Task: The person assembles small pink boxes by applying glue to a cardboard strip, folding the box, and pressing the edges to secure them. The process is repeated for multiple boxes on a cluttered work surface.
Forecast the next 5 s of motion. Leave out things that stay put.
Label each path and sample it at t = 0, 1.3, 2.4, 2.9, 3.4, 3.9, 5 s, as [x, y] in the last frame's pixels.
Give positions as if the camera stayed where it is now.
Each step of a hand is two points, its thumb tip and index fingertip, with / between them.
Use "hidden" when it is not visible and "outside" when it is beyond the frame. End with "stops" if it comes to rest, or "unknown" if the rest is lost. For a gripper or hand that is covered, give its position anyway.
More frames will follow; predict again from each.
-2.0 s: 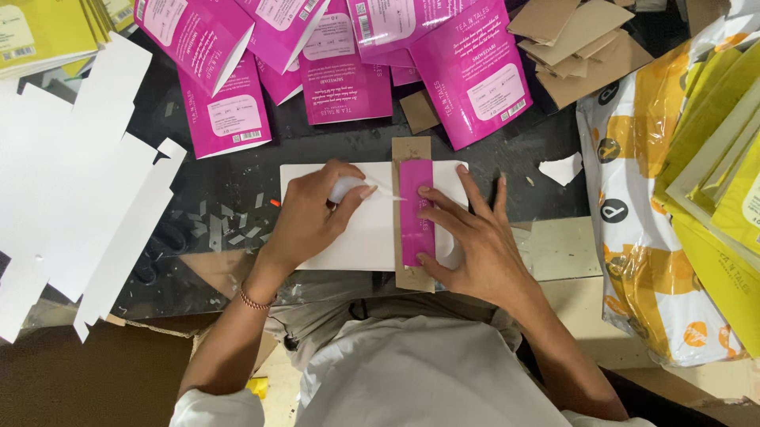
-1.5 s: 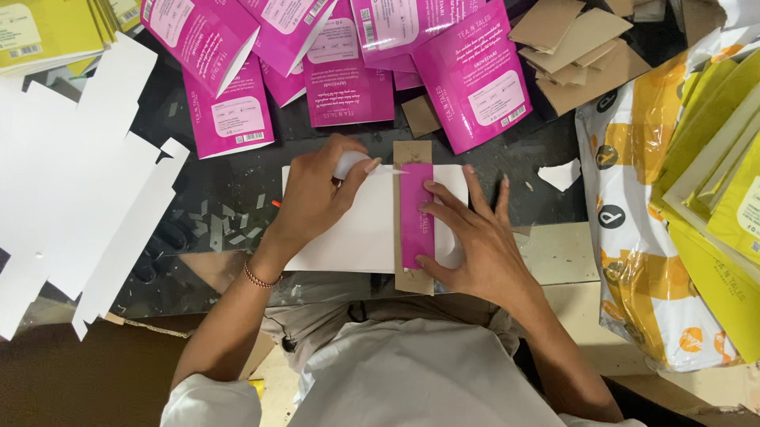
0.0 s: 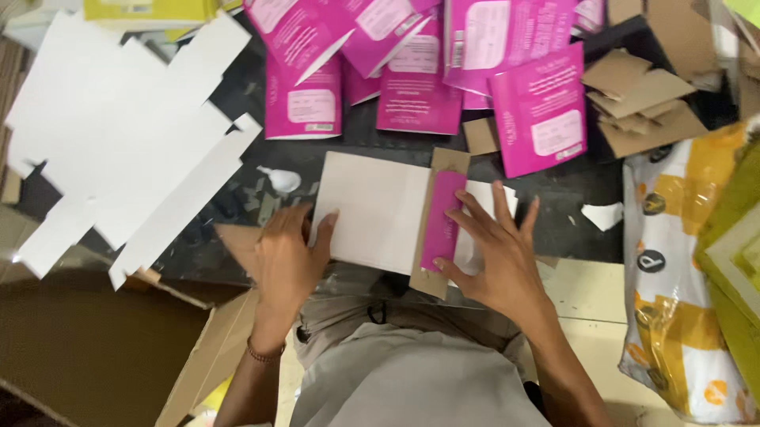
pink box sleeve with white inside: [406, 217] [428, 213] stops
left hand: [333, 217]/[313, 210] [427, 225]/[443, 189] [428, 224]/[441, 189] [424, 227]/[439, 189] [424, 227]/[440, 193] [427, 264]/[442, 236] [426, 250]/[435, 234]
right hand: [439, 264]/[446, 215] [449, 236]/[450, 206] [451, 227]/[449, 206] stops

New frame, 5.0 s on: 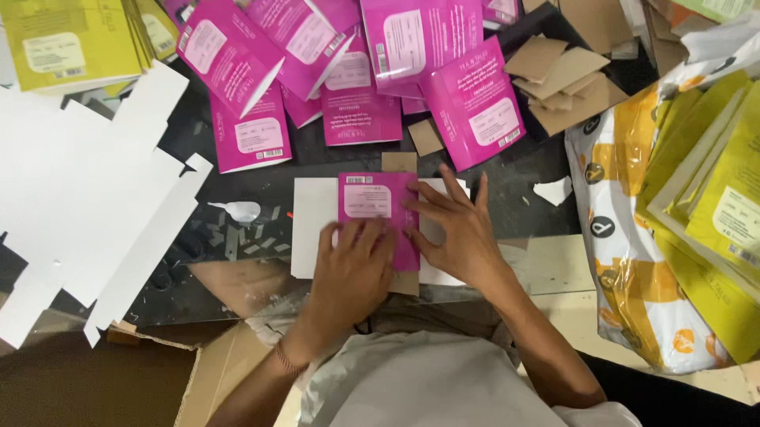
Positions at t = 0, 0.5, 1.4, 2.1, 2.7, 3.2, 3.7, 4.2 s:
brown cardboard strip: [400, 223] [400, 223] [397, 209] [404, 192] [440, 198] [415, 201] [369, 218] [373, 226]
pink box sleeve with white inside: [379, 221] [378, 221] [384, 220] [400, 205] outside [236, 15] [249, 20] [249, 20]
pink box sleeve with white inside: hidden hidden [338, 292] [338, 292] [338, 292] [338, 292] [433, 217] [403, 199]
left hand: [386, 253]/[393, 236] [386, 206]/[395, 183] [376, 181]/[363, 181] [372, 165]/[359, 176] [266, 38]/[205, 7] [286, 46]/[283, 63] [374, 213]/[370, 221] [372, 219]/[365, 235]
right hand: [410, 231]/[402, 207] [408, 232]/[404, 205] [392, 295]/[397, 278] [450, 255]/[472, 215] [466, 251]/[471, 219] [452, 250]/[451, 223] [452, 212]/[450, 188] [442, 237]/[448, 175]

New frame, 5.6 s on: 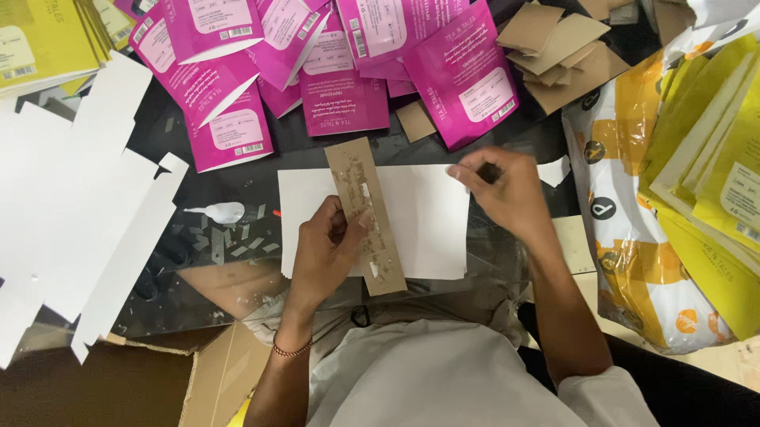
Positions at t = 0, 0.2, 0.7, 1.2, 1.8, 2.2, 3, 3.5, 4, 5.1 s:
small white glue bottle: [223, 212] [223, 212] [223, 212] [223, 212] [223, 212] [223, 212] [223, 212] [223, 212] [223, 212] [265, 218]
brown cardboard strip: [366, 217] [366, 217] [367, 219] [375, 220] [380, 223] [407, 215] [408, 208] [410, 224] stops
pink box sleeve with white inside: [389, 221] [391, 221] [389, 226] [386, 224] [374, 229] [363, 221] [374, 218] [380, 218] stops
left hand: [366, 214]/[360, 227] [364, 214]/[362, 228] [362, 212]/[359, 228] [372, 214]/[372, 219] [371, 216]/[370, 207] [400, 207]/[388, 173] [397, 222]/[401, 198] [439, 295]/[412, 211] [446, 298]/[410, 200] [286, 227]/[254, 197]
right hand: [452, 169]/[455, 168] [446, 165]/[454, 169] [471, 198]/[469, 162] [462, 214]/[463, 158] [400, 220]/[411, 159] [439, 233]/[417, 184] [418, 233]/[416, 182] [418, 231]/[412, 182] [413, 230]/[409, 187] [423, 237]/[418, 218]

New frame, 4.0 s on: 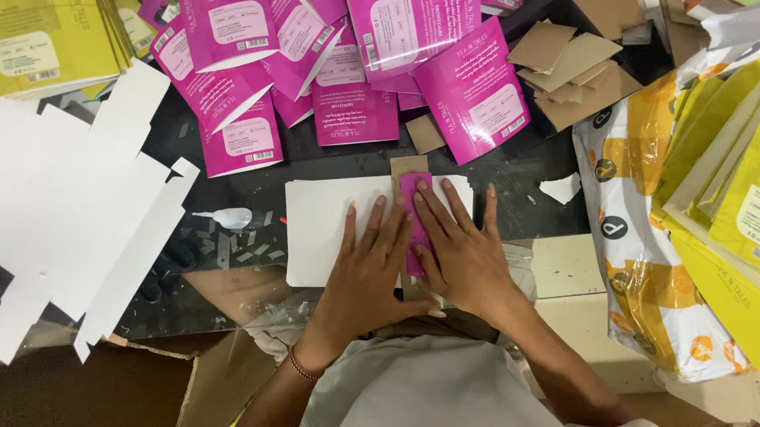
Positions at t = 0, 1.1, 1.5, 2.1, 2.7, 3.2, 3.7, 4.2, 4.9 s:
small white glue bottle: [233, 217] [270, 225] [345, 261] [354, 258] [356, 246] [357, 212] [354, 180] [245, 195] [245, 217]
pink box sleeve with white inside: [380, 231] [381, 231] [382, 229] [382, 229] [383, 230] [384, 231] [385, 231] [377, 228] [359, 232]
left hand: [448, 313]/[414, 213] [290, 235]/[260, 204] [368, 271]/[358, 249] [382, 260]/[376, 247] [381, 247]/[375, 235] [385, 210]/[376, 201] [382, 172]/[369, 162] [248, 198]/[243, 176] [282, 238]/[265, 230]
right hand: [416, 243]/[414, 199] [426, 250]/[422, 231] [424, 264]/[421, 232] [426, 265]/[422, 230] [425, 263]/[421, 231] [425, 262]/[423, 230] [427, 263]/[419, 228] [423, 263]/[416, 229] [410, 260]/[405, 229]

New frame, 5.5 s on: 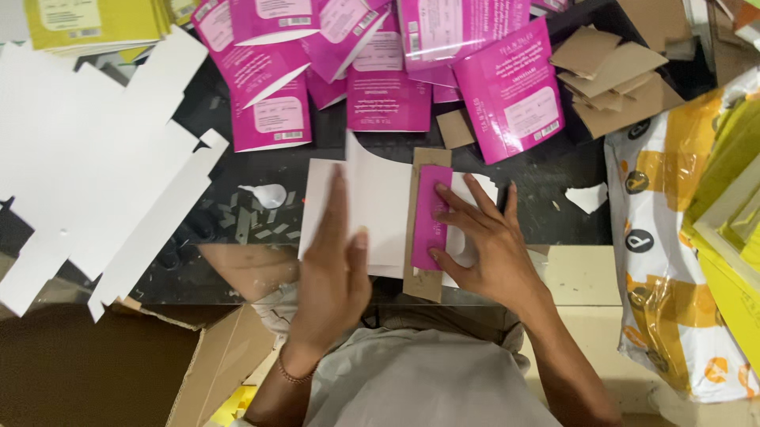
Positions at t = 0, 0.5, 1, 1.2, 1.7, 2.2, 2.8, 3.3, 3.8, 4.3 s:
pink box sleeve with white inside: [387, 213] [410, 211] stops
left hand: [357, 231]/[342, 177] [410, 226]/[427, 196] [416, 233]/[433, 193] [415, 233]/[431, 195] [410, 236]/[428, 194] [416, 239]/[429, 197] [422, 216]/[427, 196] [413, 271]/[425, 256] [419, 242]/[427, 212] [427, 223]/[426, 209]

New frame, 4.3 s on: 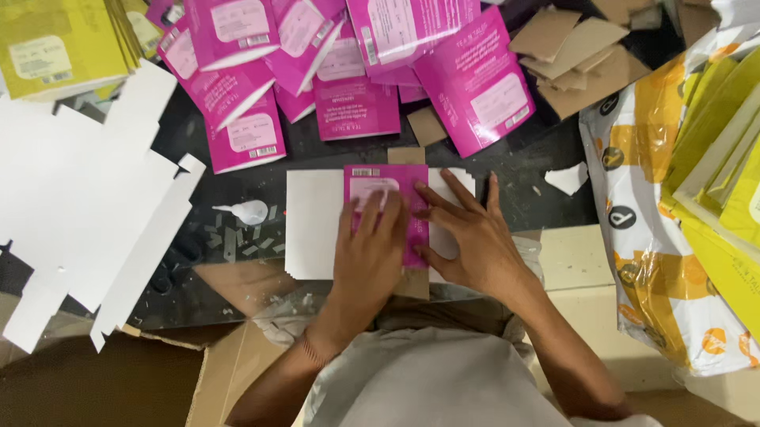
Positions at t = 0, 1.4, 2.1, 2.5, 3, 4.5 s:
brown cardboard strip: [408, 223] [423, 273] [391, 220] [375, 219] [376, 218] [411, 225]
pink box sleeve with white inside: [386, 216] [390, 195] hidden hidden hidden hidden
pink box sleeve with white inside: hidden [372, 267] [372, 267] [395, 229] [394, 227] [371, 222]
left hand: [402, 221]/[401, 207] [367, 206]/[361, 205] [393, 235]/[397, 221] [374, 219]/[375, 206] [376, 211]/[368, 178] [399, 237]/[404, 218]
right hand: [420, 247]/[415, 221] [432, 286]/[436, 253] [435, 265]/[426, 253] [439, 223]/[448, 170] [475, 204]/[467, 174] [426, 234]/[411, 191]

